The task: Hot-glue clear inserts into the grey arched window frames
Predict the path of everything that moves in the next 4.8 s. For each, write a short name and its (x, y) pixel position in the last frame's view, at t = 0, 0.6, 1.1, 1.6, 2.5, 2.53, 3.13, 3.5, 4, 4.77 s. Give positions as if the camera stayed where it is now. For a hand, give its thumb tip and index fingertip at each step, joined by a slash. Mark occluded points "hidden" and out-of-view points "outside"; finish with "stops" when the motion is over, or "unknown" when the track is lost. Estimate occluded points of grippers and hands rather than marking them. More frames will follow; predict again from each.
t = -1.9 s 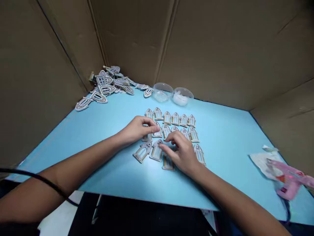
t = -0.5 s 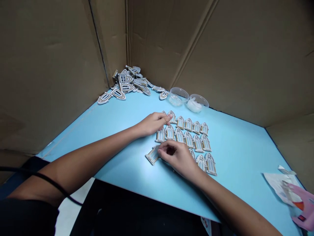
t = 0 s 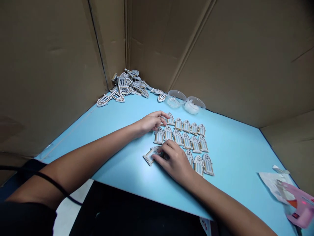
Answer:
pink hot glue gun: (300, 203) (300, 203) (300, 203) (300, 203) (300, 203) (300, 203) (300, 203) (300, 203) (300, 203) (311, 199)
grey arched window frame: (208, 165) (208, 165) (208, 165) (208, 165) (206, 163) (206, 163) (205, 163) (189, 157) (192, 150) (192, 150)
grey arched window frame: (203, 144) (203, 144) (203, 144) (204, 143) (207, 143) (207, 143) (199, 138) (194, 135) (188, 131) (188, 131)
grey arched window frame: (201, 130) (201, 130) (201, 130) (201, 130) (201, 130) (201, 130) (201, 130) (195, 124) (192, 120) (192, 120)
grey arched window frame: (152, 155) (151, 154) (154, 152) (154, 152) (156, 152) (157, 152) (147, 144) (142, 140) (134, 134) (134, 134)
left hand: (160, 126)/(169, 119) (163, 124)/(167, 112) (162, 131)/(172, 111) (172, 131)/(171, 110) (170, 142)/(170, 127) (170, 142)/(170, 127) (174, 168)/(182, 142) (159, 148)/(168, 128) (167, 156)/(178, 144) (181, 155)/(180, 152)
right hand: (153, 154)/(157, 155) (150, 165)/(153, 154) (161, 154)/(159, 149) (173, 123)/(175, 124) (200, 149)/(203, 135) (200, 150)/(204, 136) (184, 146)/(187, 126) (172, 140)/(178, 122) (196, 184)/(192, 178) (304, 190)/(297, 199)

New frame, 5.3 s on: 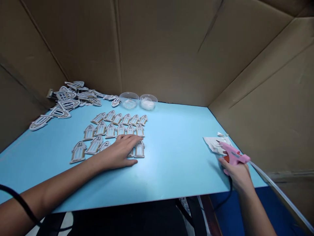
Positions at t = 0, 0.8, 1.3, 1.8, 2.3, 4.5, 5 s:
pink hot glue gun: (235, 156) (175, 127) (173, 132) (163, 146) (164, 152) hidden (177, 130)
left hand: (134, 159)/(142, 140) (136, 159)/(144, 139) (140, 161)/(141, 135) (141, 159)/(140, 131) (143, 161)/(143, 134) (143, 164)/(144, 137) (134, 139)/(129, 145)
right hand: (216, 156)/(222, 157) (168, 130)/(167, 133) (165, 139)/(166, 140) (158, 151)/(159, 154) (161, 155)/(160, 158) unknown

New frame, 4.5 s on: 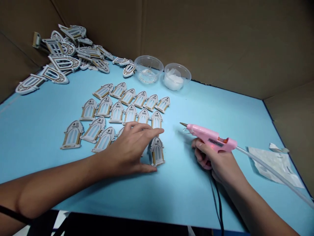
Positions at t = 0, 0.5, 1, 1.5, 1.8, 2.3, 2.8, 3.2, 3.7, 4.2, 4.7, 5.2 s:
pink hot glue gun: hidden (224, 136) (218, 135) (218, 135) (219, 135) (218, 136) (215, 144) (198, 165) stops
grey arched window frame: (156, 151) (157, 159) (156, 160) (159, 160) (158, 157) (157, 154) (154, 151) (155, 149) (157, 152) stops
left hand: (154, 168)/(163, 133) (147, 134)/(138, 138) (145, 147)/(152, 146) (149, 156)/(156, 153) (150, 161)/(154, 148) (149, 165)/(153, 148) (150, 167)/(156, 141) (153, 162)/(156, 133) (155, 166)/(160, 136) (157, 171)/(162, 140) stops

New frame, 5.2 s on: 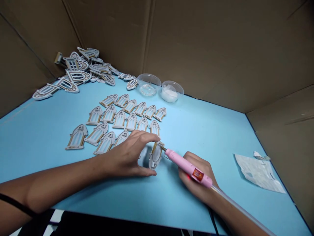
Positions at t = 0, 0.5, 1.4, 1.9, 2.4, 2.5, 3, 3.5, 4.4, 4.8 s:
pink hot glue gun: (189, 168) (205, 153) (211, 149) (211, 149) (213, 147) (213, 147) (215, 145) (215, 144) (204, 155) (191, 172)
grey arched window frame: (156, 155) (155, 152) (152, 165) (152, 166) (152, 165) (152, 167) (158, 160) (209, 116) stops
grey arched window frame: (155, 128) (155, 128) (155, 128) (155, 128) (155, 128) (155, 128) (155, 128) (154, 131) (149, 143) (154, 153)
left hand: (155, 172)/(160, 142) (153, 170)/(156, 139) (155, 147)/(153, 149) (158, 150)/(155, 153) (142, 156)/(161, 152) (143, 165)/(165, 155) (145, 175)/(149, 170) (137, 142)/(156, 137) (145, 156)/(156, 125) (151, 163)/(165, 133)
right hand: (183, 166)/(190, 175) (188, 156)/(194, 164) (193, 150)/(193, 155) (193, 150)/(193, 155) (195, 148)/(195, 154) (194, 148)/(195, 154) (197, 146)/(197, 151) (198, 145)/(197, 150) (186, 155)/(183, 155) (179, 169)/(181, 176)

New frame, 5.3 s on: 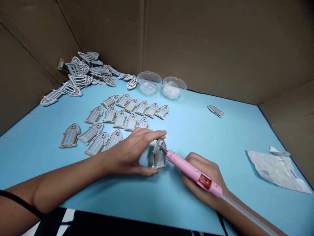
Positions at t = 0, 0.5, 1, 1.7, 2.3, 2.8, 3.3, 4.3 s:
pink hot glue gun: (194, 174) (196, 174) (197, 173) (216, 148) (218, 146) (216, 146) (214, 151) (192, 163)
grey arched window frame: (159, 154) (161, 153) (160, 153) (157, 160) (157, 163) (159, 158) (159, 153) (158, 154)
left hand: (157, 171)/(167, 136) (158, 170)/(168, 135) (158, 168)/(168, 136) (155, 179)/(166, 149) (148, 157)/(159, 152) (154, 173)/(156, 151) (153, 166)/(163, 144) (156, 168)/(166, 140)
right hand: (184, 170)/(192, 180) (186, 170)/(195, 180) (186, 171)/(195, 180) (195, 151)/(203, 164) (197, 150)/(204, 160) (197, 149)/(202, 159) (195, 154)/(200, 162) (183, 165)/(191, 173)

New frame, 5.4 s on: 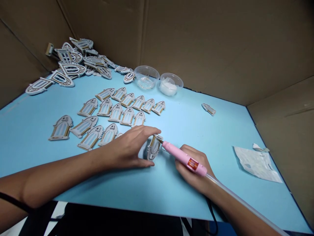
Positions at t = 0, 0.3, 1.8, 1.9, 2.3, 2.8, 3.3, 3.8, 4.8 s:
pink hot glue gun: (184, 159) (185, 159) hidden hidden (209, 141) (208, 140) (206, 139) (204, 141) (185, 166)
grey arched window frame: (154, 147) (154, 147) (150, 149) (150, 151) (172, 134) (191, 118) stops
grey arched window frame: (158, 108) (158, 108) (158, 108) (158, 108) (158, 108) (160, 125) (144, 154) (147, 145) (153, 152)
left hand: (153, 161)/(161, 135) (153, 162)/(160, 135) (154, 158)/(156, 139) (150, 140)/(150, 131) (149, 156)/(155, 147) (157, 135)/(158, 133) (142, 158)/(144, 142) (146, 156)/(150, 128) (149, 164)/(162, 137)

